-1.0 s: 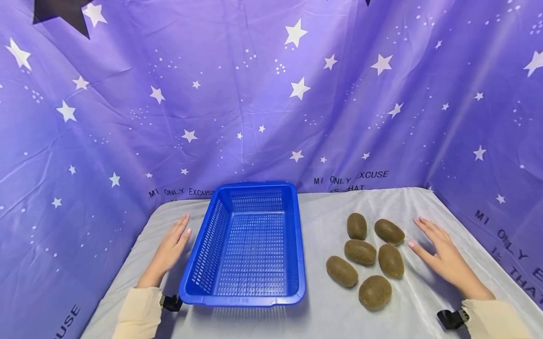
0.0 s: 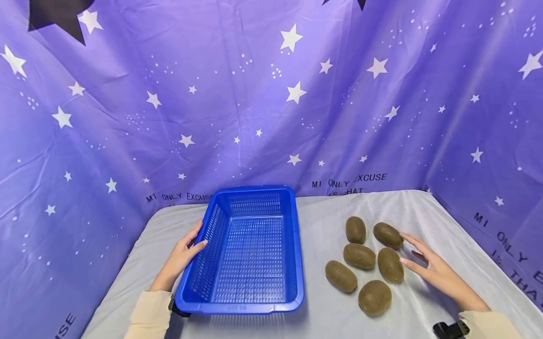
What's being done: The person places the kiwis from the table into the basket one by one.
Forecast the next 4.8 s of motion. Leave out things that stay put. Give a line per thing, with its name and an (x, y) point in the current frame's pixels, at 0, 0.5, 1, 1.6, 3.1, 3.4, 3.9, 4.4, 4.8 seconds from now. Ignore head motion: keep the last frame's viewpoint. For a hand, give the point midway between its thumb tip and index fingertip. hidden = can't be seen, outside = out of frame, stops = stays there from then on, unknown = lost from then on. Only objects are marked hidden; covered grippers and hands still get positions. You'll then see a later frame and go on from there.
brown kiwi: (390, 265) (390, 265) (390, 265) (391, 266) (387, 256) (382, 254) (372, 249) (361, 246) (354, 248)
right hand: (408, 248) (404, 253) (400, 259) (394, 263) (390, 253) (385, 251) (376, 245) (363, 243) (356, 244)

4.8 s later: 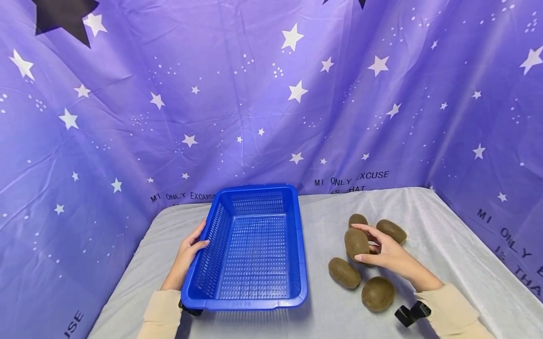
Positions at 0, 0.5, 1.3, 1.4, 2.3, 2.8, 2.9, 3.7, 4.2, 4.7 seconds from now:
brown kiwi: (356, 245) (346, 242) (332, 238) (330, 237) (317, 231) (307, 229) (306, 229) (292, 233) (290, 234) (282, 252)
right hand: (359, 241) (349, 240) (334, 235) (332, 235) (318, 229) (308, 226) (307, 226) (293, 230) (290, 233) (289, 236)

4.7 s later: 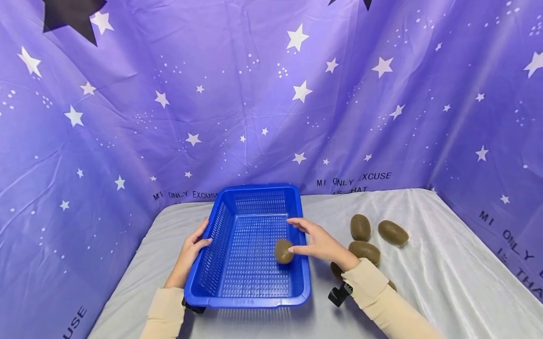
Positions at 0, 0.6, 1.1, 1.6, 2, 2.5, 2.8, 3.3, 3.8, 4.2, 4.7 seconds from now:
brown kiwi: (284, 251) (232, 264) stops
brown kiwi: (391, 287) (391, 287) (391, 287) (391, 287) (391, 287) (391, 287) (391, 287) (391, 287) (391, 287) (378, 290) (377, 289)
right hand: (292, 236) (304, 237) (323, 243) (341, 246) (354, 249) (367, 256) (374, 265) (379, 277) (383, 286) (384, 292) (385, 295)

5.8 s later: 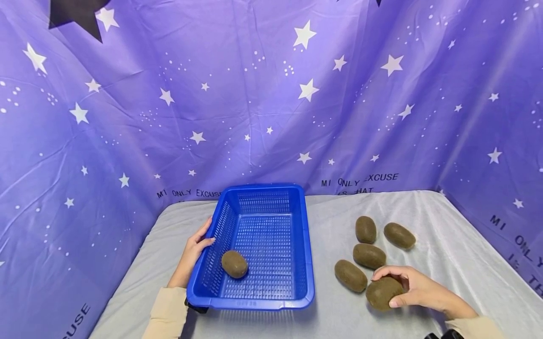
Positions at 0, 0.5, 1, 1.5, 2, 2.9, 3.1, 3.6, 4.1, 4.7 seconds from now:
brown kiwi: (384, 294) (375, 283) (367, 274) (351, 266) (341, 256) (316, 247) (311, 246) (300, 242) (293, 244) (290, 247)
right hand: (389, 293) (379, 282) (370, 273) (355, 264) (343, 254) (316, 246) (310, 245) (299, 242) (292, 244) (287, 247)

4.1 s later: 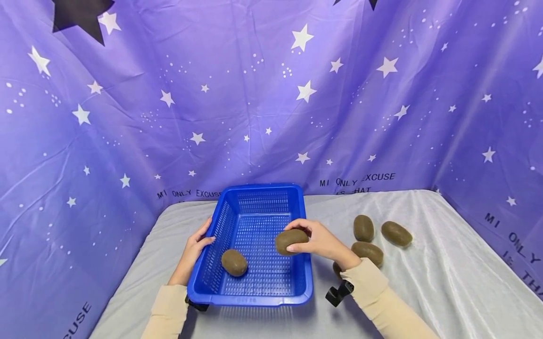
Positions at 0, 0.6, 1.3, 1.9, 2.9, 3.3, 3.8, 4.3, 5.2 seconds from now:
brown kiwi: (292, 242) (288, 245) (288, 247) (259, 285) stops
right hand: (290, 241) (286, 244) (287, 245) (297, 244) (329, 248) (345, 247) (366, 248) (374, 249) (380, 253)

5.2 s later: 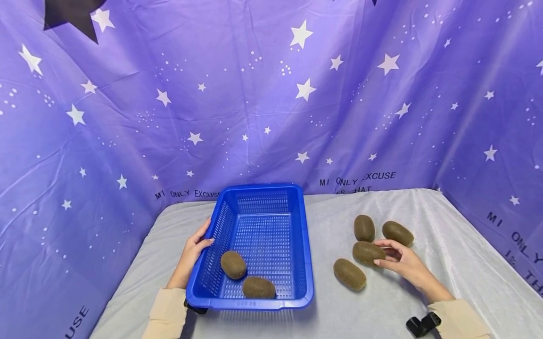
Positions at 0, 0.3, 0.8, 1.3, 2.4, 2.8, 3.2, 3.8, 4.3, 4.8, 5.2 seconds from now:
brown kiwi: (368, 253) (368, 253) (368, 254) (369, 251) (361, 247) (354, 245) (350, 243) (346, 242) (339, 239) (329, 238) (321, 239)
right hand: (381, 254) (380, 254) (379, 254) (380, 252) (373, 246) (365, 244) (362, 242) (358, 240) (351, 238) (340, 236) (330, 239)

